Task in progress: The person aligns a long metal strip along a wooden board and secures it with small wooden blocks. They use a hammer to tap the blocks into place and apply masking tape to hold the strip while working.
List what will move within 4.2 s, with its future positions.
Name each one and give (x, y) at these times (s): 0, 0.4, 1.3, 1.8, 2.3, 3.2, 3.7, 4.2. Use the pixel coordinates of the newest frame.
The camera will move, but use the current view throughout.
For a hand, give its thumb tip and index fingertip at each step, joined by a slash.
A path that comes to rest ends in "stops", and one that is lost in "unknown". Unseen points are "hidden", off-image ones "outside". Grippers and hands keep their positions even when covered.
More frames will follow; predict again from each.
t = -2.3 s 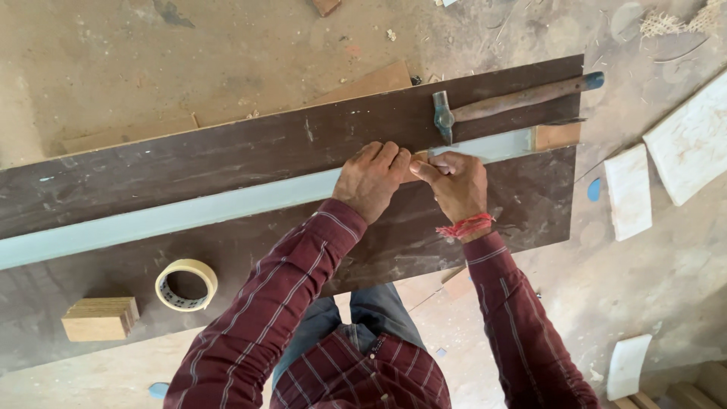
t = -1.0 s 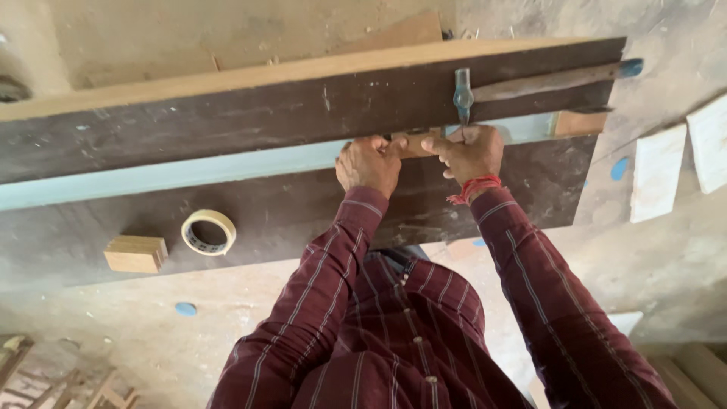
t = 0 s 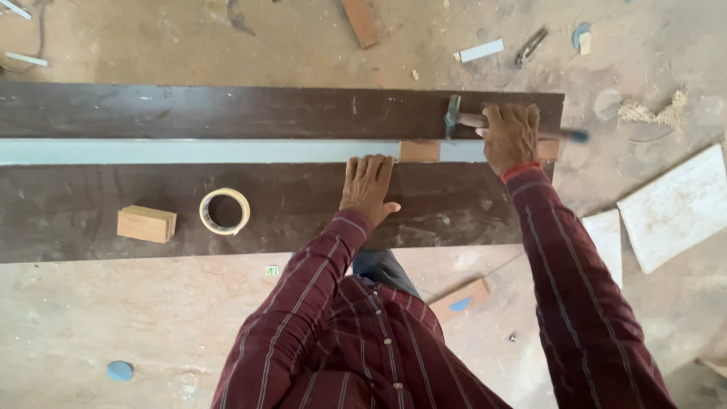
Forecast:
hammer with wooden handle: (509, 126) (462, 191) (431, 182) (398, 200) (382, 204) stops
small wooden block: (143, 226) (143, 226) (143, 226) (143, 226) (154, 223) (236, 154) stops
left hand: (401, 207)/(392, 152) (401, 215)/(390, 155) (402, 213)/(392, 152) (290, 219)/(286, 206) (181, 231)/(117, 207) (220, 149)/(213, 143) (214, 139)/(215, 140) (224, 147)/(221, 153)
right hand: (473, 121)/(481, 101) (457, 186)/(451, 187) (419, 168)/(425, 166) (370, 203)/(373, 185) (336, 207)/(339, 195) (224, 141)/(237, 139) (226, 138)/(240, 139) (225, 139)/(245, 141)

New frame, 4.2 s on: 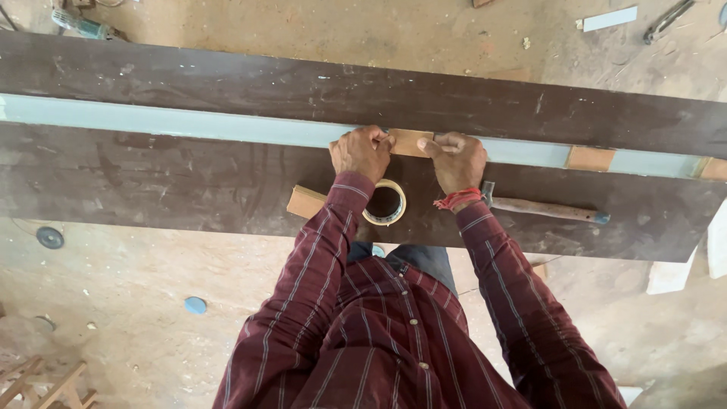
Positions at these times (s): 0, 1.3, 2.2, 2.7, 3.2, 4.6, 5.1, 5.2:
small wooden block: (306, 203) (306, 203) (308, 199) (255, 140) (223, 132) stops
small wooden block: (308, 200) (308, 200) (308, 200) (308, 200) (308, 200) (229, 162) outside outside
left hand: (398, 134)/(391, 138) (390, 141)/(394, 133) (328, 209)/(278, 177) (282, 138)/(215, 99) (246, 124)/(186, 102) (215, 209)/(193, 193) outside outside
right hand: (414, 129)/(428, 132) (417, 134)/(424, 132) (384, 214)/(389, 207) (239, 132)/(252, 131) (203, 117)/(217, 128) (237, 181)/(230, 147) outside outside

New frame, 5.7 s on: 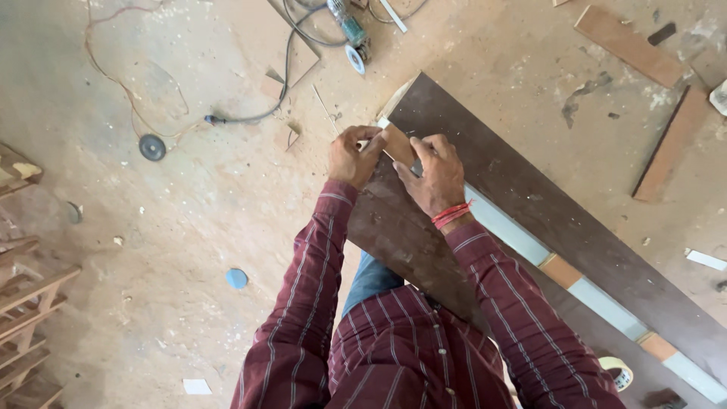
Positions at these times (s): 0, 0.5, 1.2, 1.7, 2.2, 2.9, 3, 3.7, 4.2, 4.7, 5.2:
hammer with wooden handle: outside outside outside outside outside outside outside outside (482, 257) (454, 198) (460, 199)
left hand: (396, 120)/(387, 116) (378, 112)/(378, 120) (390, 118)/(381, 121) (390, 120)/(380, 121) (389, 120)/(382, 122) (427, 179)/(390, 124) (429, 185)/(393, 126) (411, 176)/(375, 137) (389, 131)/(377, 122) (384, 135)/(365, 117) (384, 138)/(380, 127)
right hand: (388, 157)/(405, 124) (387, 150)/(406, 123) (387, 143)/(403, 130) (391, 141)/(407, 132) (381, 140)/(401, 129) (627, 403)/(635, 401) outside (644, 368)/(652, 364) (459, 246)/(461, 230) (402, 173)/(420, 175) (400, 171)/(418, 167)

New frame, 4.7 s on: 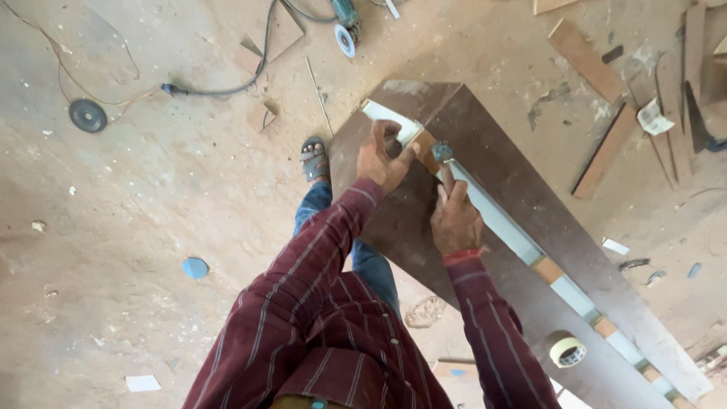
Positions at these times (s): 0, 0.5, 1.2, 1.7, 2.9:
hammer with wooden handle: (453, 195) (458, 196) (454, 205) (459, 300) (518, 299)
left hand: (422, 139)/(401, 117) (420, 141)/(413, 129) (426, 139)/(421, 128) (438, 148)/(429, 126) (530, 271)/(539, 260)
right hand: (438, 178)/(453, 180) (437, 177)/(454, 173) (445, 181)/(462, 184) (461, 280)/(473, 280) (529, 298)/(541, 285)

